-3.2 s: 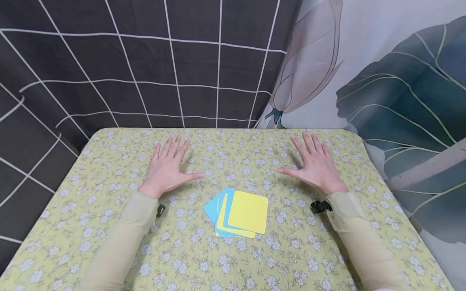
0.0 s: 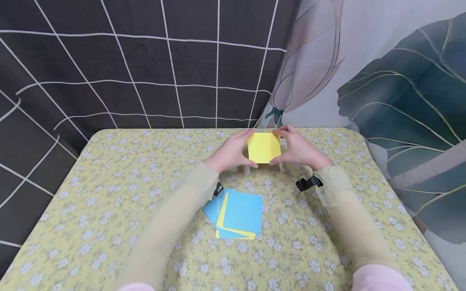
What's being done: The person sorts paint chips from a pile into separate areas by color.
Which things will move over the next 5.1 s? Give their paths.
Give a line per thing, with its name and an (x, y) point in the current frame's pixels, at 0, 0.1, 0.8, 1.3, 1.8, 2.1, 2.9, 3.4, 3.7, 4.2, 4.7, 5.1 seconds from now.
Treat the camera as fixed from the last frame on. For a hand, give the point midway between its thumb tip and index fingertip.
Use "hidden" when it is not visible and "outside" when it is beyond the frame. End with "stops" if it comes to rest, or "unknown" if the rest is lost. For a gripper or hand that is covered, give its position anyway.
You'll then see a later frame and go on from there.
yellow square paint chip: (264, 148) (266, 149) (269, 159) stops
blue square paint chip: (242, 212) (242, 212) (242, 212) (242, 212) (242, 212) (242, 212) (244, 213) (243, 208) (237, 193) (222, 170) (214, 157) (213, 164)
left hand: (259, 148) (262, 149) (265, 155) (258, 152) (248, 180) (242, 198) (240, 212) (238, 206) (231, 193) (217, 169) (209, 157) (208, 164)
right hand: (275, 148) (277, 149) (278, 153) (274, 156) (265, 179) (261, 195) (255, 216) (255, 209) (248, 194) (234, 170) (224, 158) (221, 164)

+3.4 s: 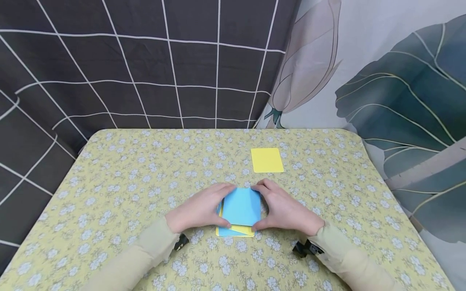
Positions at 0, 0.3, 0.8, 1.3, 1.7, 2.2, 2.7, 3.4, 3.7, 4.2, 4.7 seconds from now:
blue square paint chip: (242, 207) (236, 193) (222, 170) (213, 157) (212, 164) stops
left hand: (237, 206) (230, 192) (216, 169) (208, 156) (207, 164) (207, 164) (215, 164) (233, 200) (236, 208) stops
right hand: (254, 208) (247, 193) (233, 170) (223, 158) (221, 164) (220, 163) (225, 160) (248, 185) (250, 197) (251, 216) (251, 217)

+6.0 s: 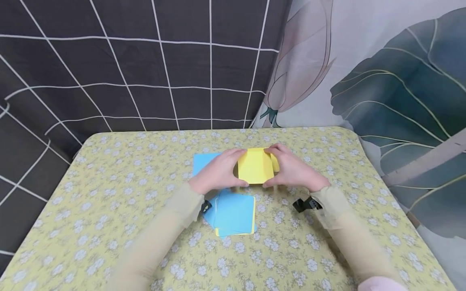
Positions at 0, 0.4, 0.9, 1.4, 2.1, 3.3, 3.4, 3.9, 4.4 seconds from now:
yellow square paint chip: (256, 166) (261, 154) (264, 159) stops
left hand: (251, 167) (257, 154) (262, 160) (262, 159) (259, 140) (230, 211) (230, 213) (230, 213) (228, 207)
right hand: (268, 168) (273, 154) (275, 158) (275, 158) (267, 154) (249, 211) (249, 213) (249, 214) (249, 208)

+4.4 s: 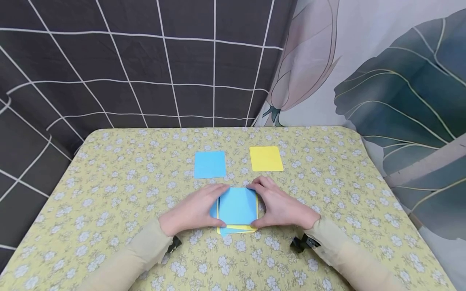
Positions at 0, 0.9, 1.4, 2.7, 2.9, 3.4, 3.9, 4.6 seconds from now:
blue square paint chip: (237, 206) (221, 176) (211, 155) (209, 163) stops
left hand: (231, 206) (214, 175) (203, 154) (203, 161) (205, 160) (217, 173) (230, 196) (235, 211)
right hand: (251, 207) (234, 176) (223, 153) (221, 161) (221, 158) (234, 163) (247, 184) (255, 209)

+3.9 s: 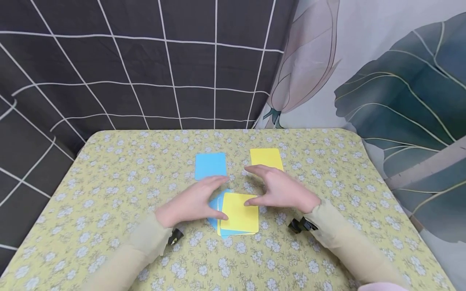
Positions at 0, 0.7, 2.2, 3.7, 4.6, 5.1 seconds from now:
yellow square paint chip: (240, 213) (240, 212) (247, 198) (268, 154) (267, 159) (266, 160)
left hand: (231, 197) (235, 212) (238, 199) (260, 155) (261, 159) (260, 159)
right hand: (248, 185) (255, 211) (261, 201) (280, 152) (278, 160) (276, 159)

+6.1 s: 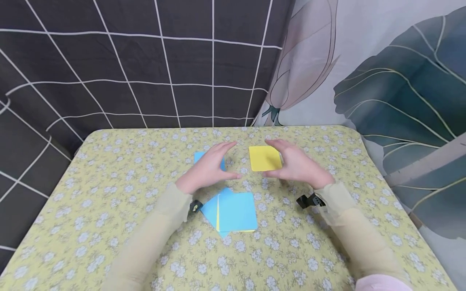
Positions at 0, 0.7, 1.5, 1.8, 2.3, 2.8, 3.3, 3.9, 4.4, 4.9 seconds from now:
blue square paint chip: (237, 212) (237, 212) (237, 212) (237, 212) (237, 212) (237, 202) (228, 181) (214, 161) (208, 161) (209, 164)
left hand: (242, 158) (235, 184) (234, 211) (232, 213) (232, 213) (229, 204) (220, 182) (206, 161) (200, 162) (201, 164)
right hand: (268, 157) (257, 176) (250, 203) (250, 212) (250, 213) (250, 203) (241, 181) (226, 160) (220, 160) (221, 163)

